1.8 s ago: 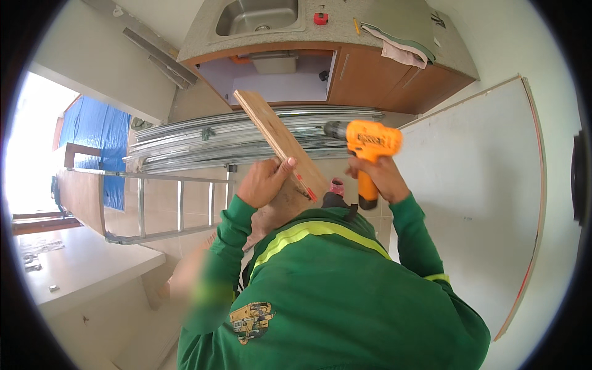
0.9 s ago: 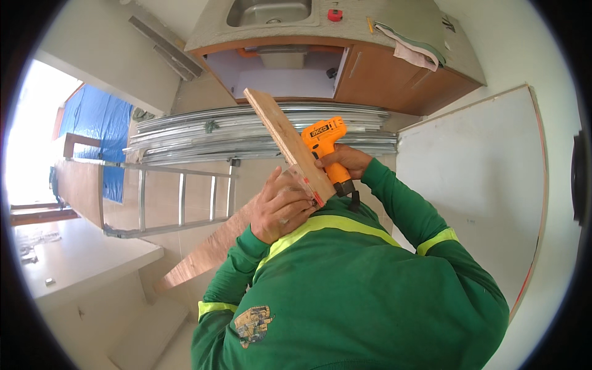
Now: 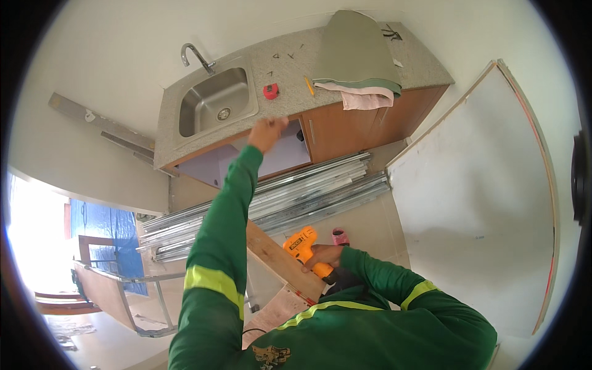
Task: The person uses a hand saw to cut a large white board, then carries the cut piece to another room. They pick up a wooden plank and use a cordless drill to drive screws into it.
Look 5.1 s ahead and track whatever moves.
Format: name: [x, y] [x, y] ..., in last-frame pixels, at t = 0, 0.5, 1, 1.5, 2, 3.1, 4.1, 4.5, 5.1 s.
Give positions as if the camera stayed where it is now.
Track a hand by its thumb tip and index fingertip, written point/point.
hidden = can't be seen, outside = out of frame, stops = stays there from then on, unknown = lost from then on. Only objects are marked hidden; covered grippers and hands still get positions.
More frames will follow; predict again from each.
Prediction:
orange cordless drill: [302, 245] [278, 232] [274, 223] [321, 235] [316, 263] [349, 194] [328, 264] [312, 275] [321, 292]
L-shaped wooden plank assembly: [291, 275] [269, 267] [271, 259] [252, 249] [224, 237] [304, 207] [271, 217] [277, 232] [300, 241]
left hand: [289, 125]/[282, 124] [206, 244]/[222, 250] [269, 290]/[277, 275] [260, 270]/[256, 256] [240, 255]/[232, 245] [269, 200]/[291, 197] [228, 195]/[255, 189] [237, 210]/[266, 205] [275, 206]/[279, 213]
right hand: [305, 272]/[295, 262] [281, 262]/[273, 250] [279, 250]/[274, 235] [311, 259]/[311, 246] [295, 280]/[293, 264] [330, 204]/[329, 199] [304, 272]/[308, 263] [297, 284]/[299, 276] [301, 297]/[305, 293]

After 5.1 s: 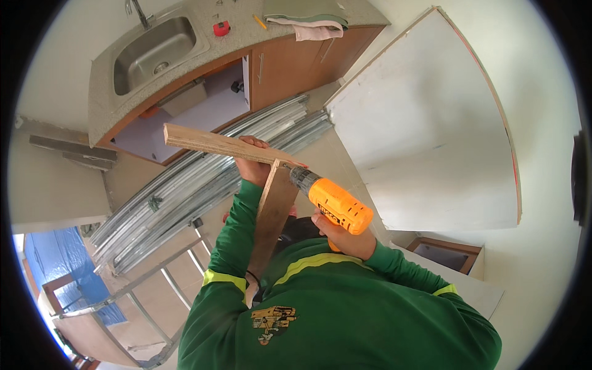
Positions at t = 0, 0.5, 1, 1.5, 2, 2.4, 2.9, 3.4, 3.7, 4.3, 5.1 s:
orange cordless drill: [337, 204] [343, 210] [351, 215] [356, 219] [354, 218] [354, 226] [366, 213] [303, 170] [314, 149] [311, 2] [360, 182]
L-shaped wooden plank assembly: [279, 169] [284, 173] [286, 174] [286, 174] [284, 172] [287, 170] [286, 169] [274, 171] [272, 169] [270, 169] [266, 162]
left hand: [243, 136]/[249, 143] [251, 141]/[254, 149] [254, 142]/[256, 150] [255, 142]/[257, 151] [249, 142]/[254, 150] [253, 141]/[256, 149] [252, 140]/[257, 147] [245, 146]/[252, 153] [236, 143]/[241, 150] [239, 143]/[244, 149] [214, 140]/[247, 133]
right hand: [316, 219]/[317, 213] [323, 222]/[324, 220] [333, 228]/[334, 217] [339, 232]/[339, 221] [339, 232]/[338, 221] [342, 236]/[345, 221] [338, 220]/[345, 200] [288, 183]/[294, 167] [288, 167]/[292, 160] [289, 18]/[297, 16] [340, 200]/[340, 192]

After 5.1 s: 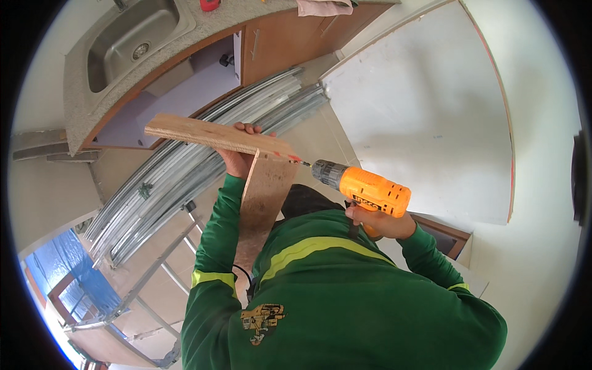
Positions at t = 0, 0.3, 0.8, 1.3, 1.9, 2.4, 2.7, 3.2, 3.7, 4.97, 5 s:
orange cordless drill: [370, 191] [366, 197] [356, 209] [356, 205] [353, 206] [354, 204] [354, 205] [358, 206] [359, 210] [310, 170] [310, 171]
L-shaped wooden plank assembly: [266, 162] [275, 163] [285, 164] [285, 162] [279, 158] [278, 154] [278, 153] [279, 152] [281, 152] [279, 159] [279, 160]
left hand: [206, 141]/[243, 128] [211, 149]/[249, 133] [218, 151]/[254, 135] [219, 152]/[254, 136] [214, 147]/[248, 132] [211, 142]/[247, 128] [213, 139]/[248, 127] [213, 139]/[249, 126] [214, 137]/[250, 127] [223, 135]/[251, 127] [223, 136]/[255, 130]
right hand: [349, 210]/[349, 199] [348, 217]/[347, 204] [349, 219]/[349, 200] [349, 215]/[347, 199] [343, 217]/[341, 200] [345, 215]/[342, 197] [344, 216]/[348, 201] [346, 219]/[349, 201] [348, 221]/[356, 203] [306, 176]/[312, 155] [307, 178]/[312, 156]

